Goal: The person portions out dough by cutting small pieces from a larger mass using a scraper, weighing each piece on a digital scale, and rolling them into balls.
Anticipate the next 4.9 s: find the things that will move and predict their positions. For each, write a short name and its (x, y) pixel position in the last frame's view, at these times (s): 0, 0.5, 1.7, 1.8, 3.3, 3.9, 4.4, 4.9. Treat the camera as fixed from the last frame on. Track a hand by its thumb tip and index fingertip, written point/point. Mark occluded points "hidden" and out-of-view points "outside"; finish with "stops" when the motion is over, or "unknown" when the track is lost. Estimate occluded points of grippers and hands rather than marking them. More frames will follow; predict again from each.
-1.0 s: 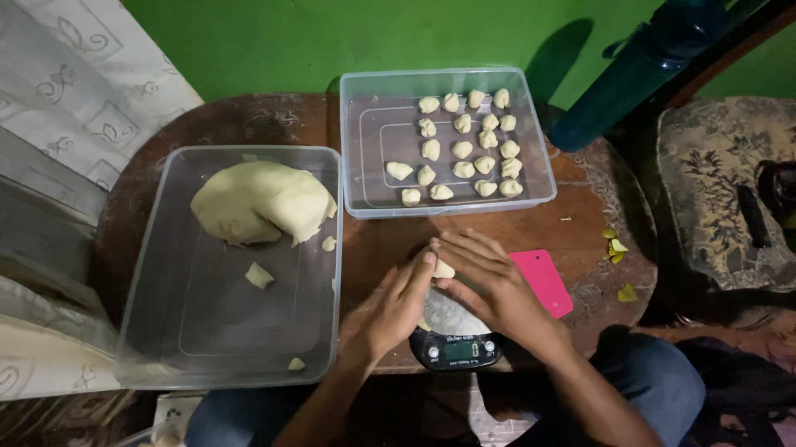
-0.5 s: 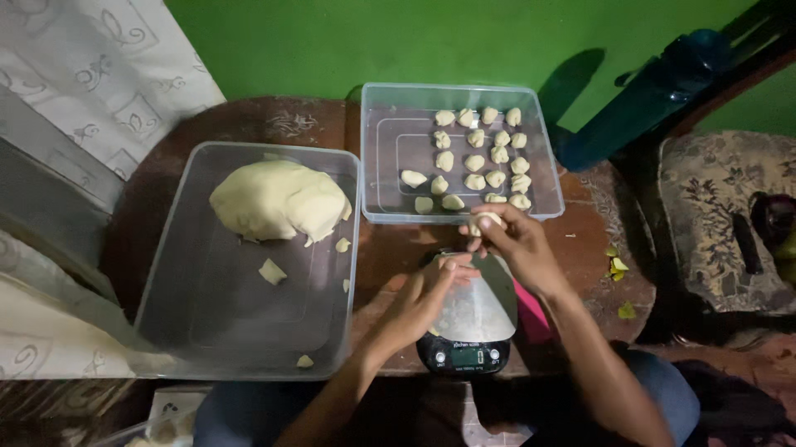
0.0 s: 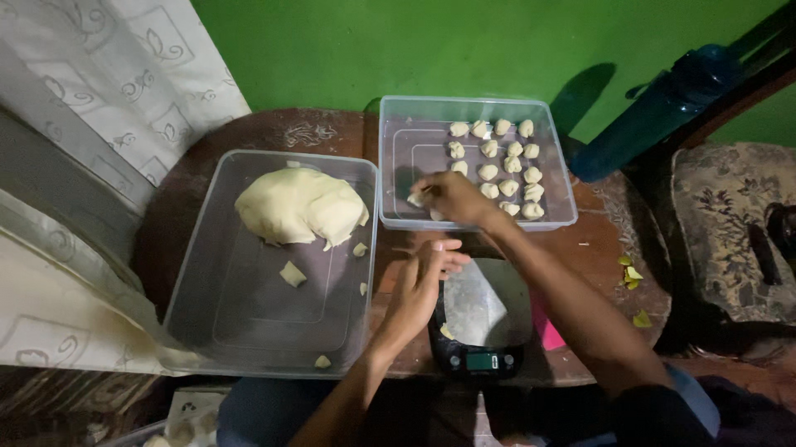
small dough portion: (292, 273) (292, 273) (470, 282) (483, 289) (506, 306) (508, 300) (508, 300) (503, 284)
left hand: (436, 243)/(461, 243) (403, 223)/(417, 219) (342, 250)/(339, 243) (351, 252)/(350, 247) (499, 299)/(505, 294) (489, 286)/(491, 276) (486, 286)/(491, 279) (506, 300)/(506, 271)
right hand: (420, 206)/(411, 195) (422, 205)/(414, 200) (472, 298)/(464, 278) (486, 304)/(480, 282) (560, 291)/(559, 276) (567, 283)/(568, 269) (507, 318)/(504, 290) (505, 285)/(499, 268)

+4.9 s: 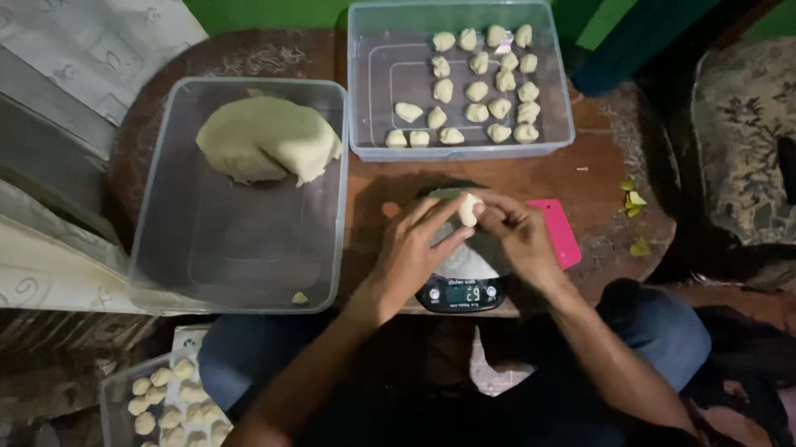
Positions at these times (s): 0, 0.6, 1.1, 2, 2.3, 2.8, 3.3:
small dough portion: (469, 210) (470, 217) (469, 207) (477, 236) (464, 218) (473, 222) (516, 214)
left hand: (469, 227)/(469, 195) (473, 230)/(477, 206) (461, 209)/(469, 188) (476, 213)/(486, 235) (477, 229)/(467, 210) (471, 228)/(489, 228) (476, 238)/(490, 235)
right hand: (471, 211)/(466, 193) (470, 233)/(461, 198) (475, 221)/(469, 204) (473, 254)/(461, 217) (474, 239)/(458, 208) (479, 229)/(473, 206) (494, 219)/(498, 204)

